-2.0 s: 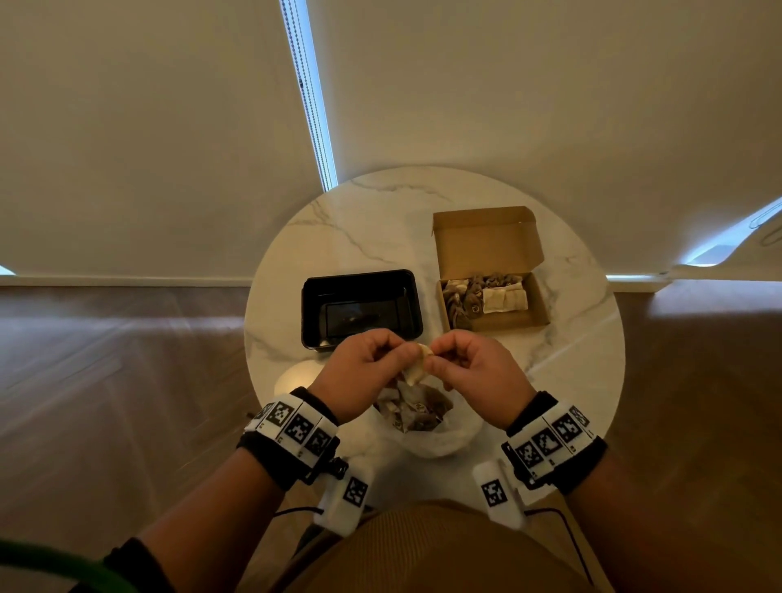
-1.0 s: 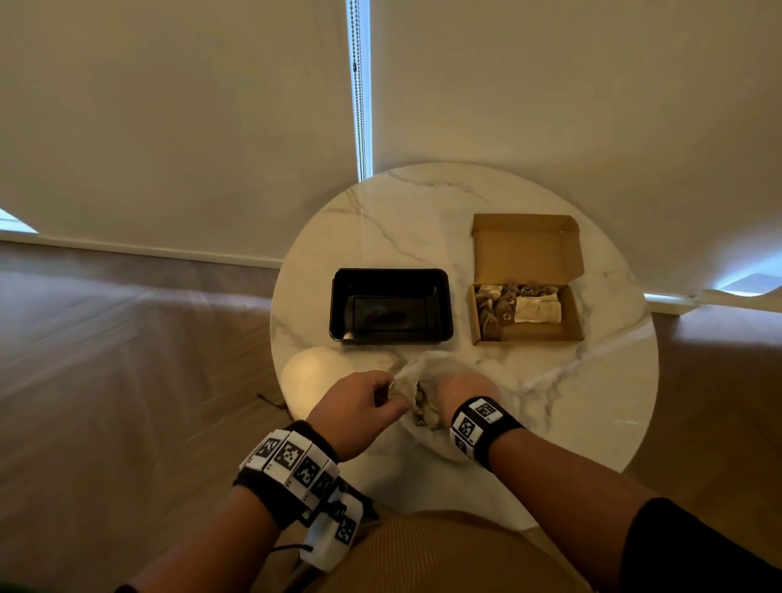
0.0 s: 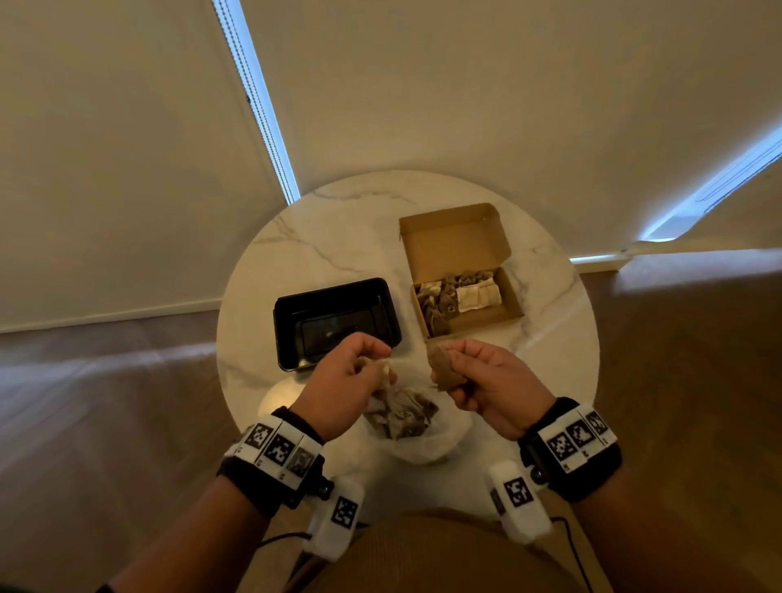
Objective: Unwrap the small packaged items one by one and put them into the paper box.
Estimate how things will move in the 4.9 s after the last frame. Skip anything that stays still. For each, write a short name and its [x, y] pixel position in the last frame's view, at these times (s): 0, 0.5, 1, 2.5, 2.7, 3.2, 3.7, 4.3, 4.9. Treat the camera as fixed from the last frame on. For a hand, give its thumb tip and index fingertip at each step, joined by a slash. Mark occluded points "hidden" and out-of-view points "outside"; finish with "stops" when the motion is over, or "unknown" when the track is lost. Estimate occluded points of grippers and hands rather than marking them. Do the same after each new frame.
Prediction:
small cream tea bag: [382, 369] [389, 351] hidden hidden hidden [392, 380] [440, 383] [466, 337] [447, 311]
brown tea bag: [444, 367] [431, 356] [381, 326] [401, 359] [406, 364] [426, 380] [448, 371] [462, 349] [451, 317]
left hand: [379, 365]/[389, 357] [419, 350]/[419, 351] [372, 318]/[373, 325] [389, 351]/[390, 346] [387, 348]/[393, 354] [399, 376]/[399, 341] [441, 365]/[434, 362] [463, 335]/[458, 330] [388, 411]/[383, 405]
right hand: [447, 355]/[434, 357] [436, 339]/[424, 349] [439, 356]/[428, 361] [399, 347]/[404, 343] [405, 352]/[412, 337] [424, 367]/[432, 360] [440, 368]/[446, 362] [467, 344]/[472, 325] [444, 305]/[454, 304]

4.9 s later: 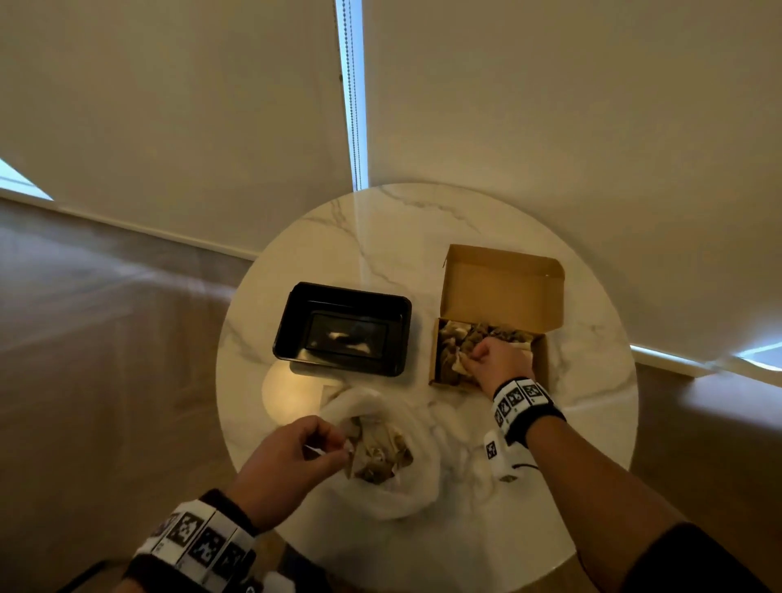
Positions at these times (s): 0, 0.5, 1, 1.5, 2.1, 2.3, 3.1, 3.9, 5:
large white tea bag: hidden hidden hidden hidden hidden hidden hidden [361, 421] [335, 396]
left hand: [346, 454]/[344, 445] [362, 449]/[373, 433] [368, 450]/[361, 432] [351, 433]/[358, 416] [364, 427]/[368, 408] [369, 423]/[364, 426] [350, 428]/[351, 403] [369, 391]/[370, 403] [332, 379]/[334, 385]
right hand: [462, 356]/[475, 359] [470, 401]/[475, 406] [402, 475]/[419, 465] [411, 457]/[423, 451] [417, 460]/[425, 448] [421, 459]/[428, 448] [414, 462]/[425, 448] [371, 434]/[369, 435] [373, 447]/[373, 441]

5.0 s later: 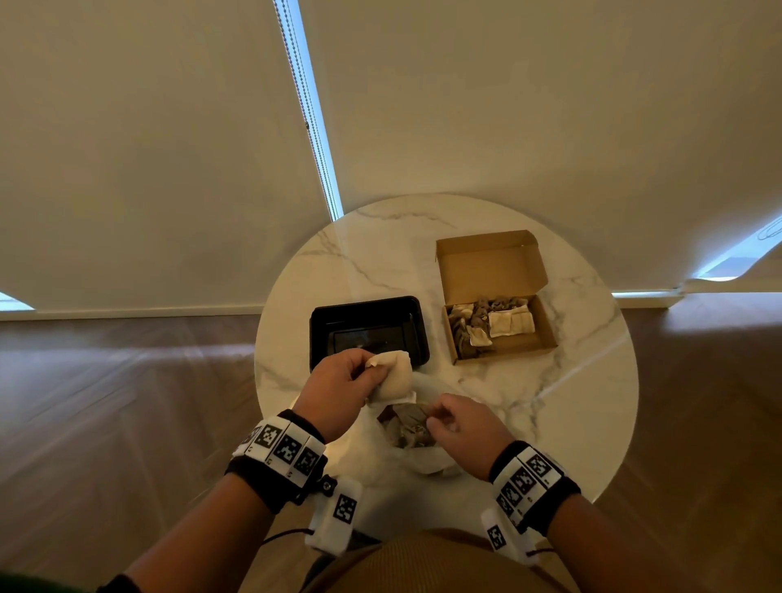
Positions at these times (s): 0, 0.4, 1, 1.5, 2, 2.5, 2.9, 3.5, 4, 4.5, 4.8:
large white tea bag: [391, 374] [428, 387] [463, 401] [510, 324] [505, 321] [513, 321] stops
brown tea bag: hidden hidden hidden [441, 409] [441, 409] [441, 412] [441, 415] [457, 339] [421, 319] [416, 335] [417, 340]
left hand: [383, 364]/[385, 369] [415, 384]/[423, 389] [440, 407]/[439, 393] [415, 425]/[412, 418] [422, 422]/[421, 420] [446, 417]/[449, 413] [437, 413]/[428, 412] [447, 340]/[442, 348] [408, 318]/[409, 322] [405, 323]/[404, 330] [403, 331]/[400, 340]
right hand: [429, 417]/[426, 413] [428, 409]/[431, 370] [468, 405]/[463, 398] [518, 314]/[516, 314] [510, 314]/[516, 308] [468, 398]/[476, 403] [465, 421]/[473, 413] [457, 350]/[447, 339] [442, 371]/[425, 368] [435, 353]/[434, 351] [422, 328]/[423, 332]

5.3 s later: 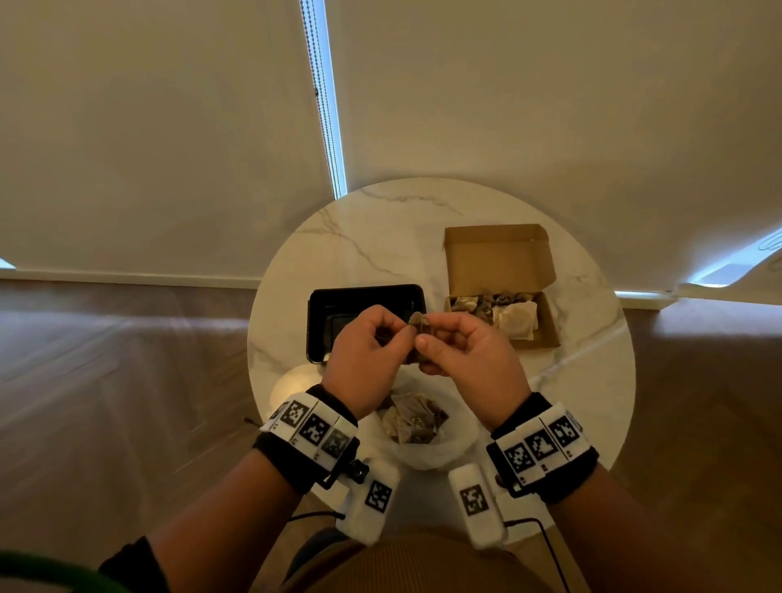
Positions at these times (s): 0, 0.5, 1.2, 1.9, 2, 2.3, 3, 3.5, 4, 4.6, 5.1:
brown tea bag: [419, 333] [460, 383] [506, 425] [474, 375] [465, 362] [437, 358] [461, 314] [464, 293] [427, 346] [423, 355] [427, 354]
brown tea bag with tag: hidden hidden hidden [444, 382] [445, 378] [424, 360] [444, 308] [446, 285] [407, 338] stops
left hand: [411, 328]/[406, 336] [430, 392]/[429, 399] [448, 418]/[441, 423] [437, 361]/[439, 370] [444, 360]/[444, 363] [434, 332]/[429, 326] [420, 336]/[422, 343] [418, 356]/[431, 335] [397, 313]/[407, 307] [400, 308]/[406, 314] [400, 319]/[404, 323]
right hand: [422, 341]/[423, 322] [462, 390]/[468, 364] [508, 433]/[512, 413] [477, 368]/[467, 360] [471, 348]/[457, 338] [431, 364]/[419, 350] [454, 302]/[460, 305] [463, 270]/[454, 279] [410, 331]/[417, 339] [416, 338]/[411, 341] [413, 339]/[408, 342]

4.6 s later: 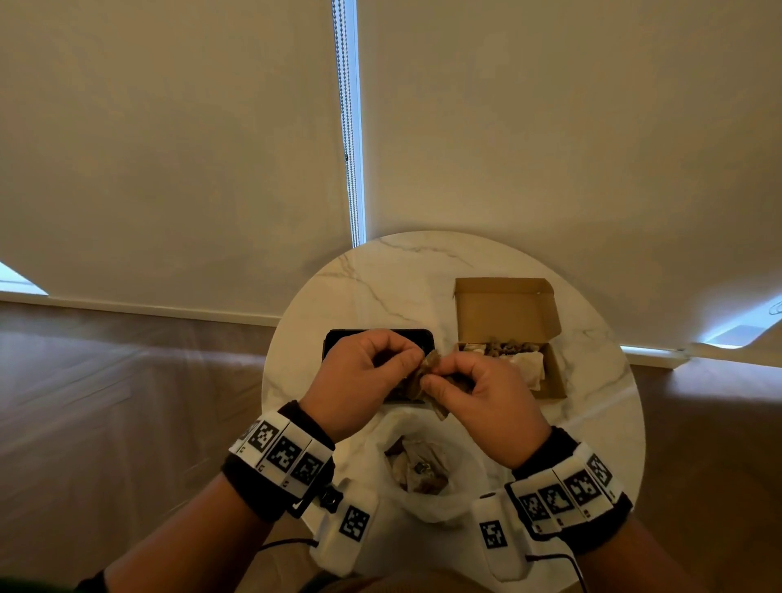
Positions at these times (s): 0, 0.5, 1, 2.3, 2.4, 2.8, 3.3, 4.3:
brown tea bag: [434, 394] [435, 395] [433, 404] [471, 415] [476, 421] [504, 375] [508, 367] [518, 352]
brown tea bag with tag: [418, 379] [414, 376] [411, 390] [462, 417] [469, 423] [498, 375] [500, 368] [505, 352]
left hand: [413, 350]/[419, 356] [413, 359]/[417, 363] [419, 361]/[423, 362] [481, 390]/[479, 373] [484, 397]/[490, 385] [520, 354]/[517, 348] [516, 374]/[513, 370] [517, 325]/[516, 320]
right hand: [427, 378]/[423, 380] [424, 379]/[420, 381] [427, 382]/[418, 382] [483, 402]/[489, 373] [487, 406]/[500, 372] [524, 454]/[526, 446] [532, 466]/[533, 461] [507, 390]/[498, 387]

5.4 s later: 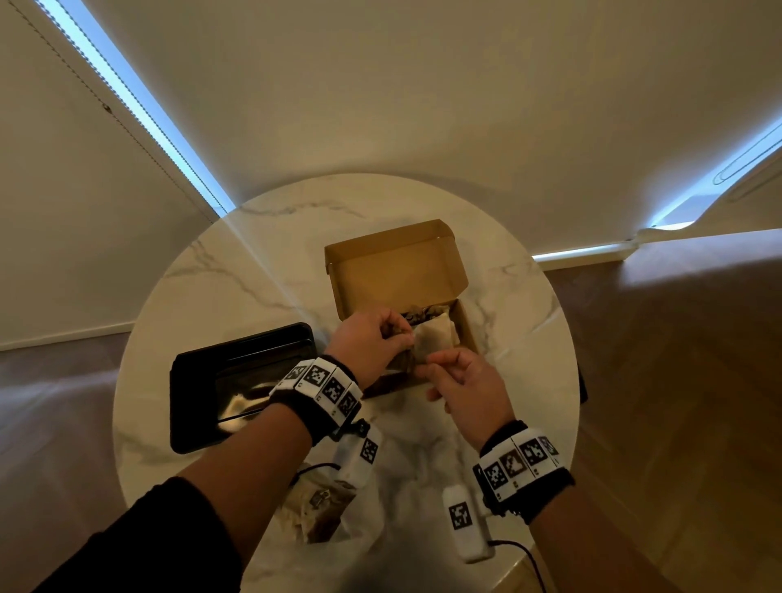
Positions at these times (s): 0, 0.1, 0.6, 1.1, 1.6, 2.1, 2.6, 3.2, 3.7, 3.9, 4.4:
brown tea bag: hidden hidden hidden hidden hidden hidden [268, 493] [244, 511] [243, 525] [249, 525] [183, 508]
left hand: [414, 334]/[409, 333] [414, 333]/[409, 332] [419, 348]/[413, 344] [403, 341]/[399, 339] [201, 532]/[193, 523] [251, 544]/[256, 528] [214, 534]/[237, 515] [203, 534]/[226, 512] [214, 545]/[224, 529] [238, 526]/[239, 524] [162, 493]/[172, 477]
right hand: [430, 367]/[430, 363] [435, 380]/[433, 377] [426, 438]/[420, 438] [421, 465]/[420, 467] [338, 530]/[331, 531] [269, 503]/[269, 502] [251, 503]/[265, 476] [262, 508]/[268, 503] [251, 544]/[255, 491] [244, 545]/[253, 481] [261, 519]/[251, 519]

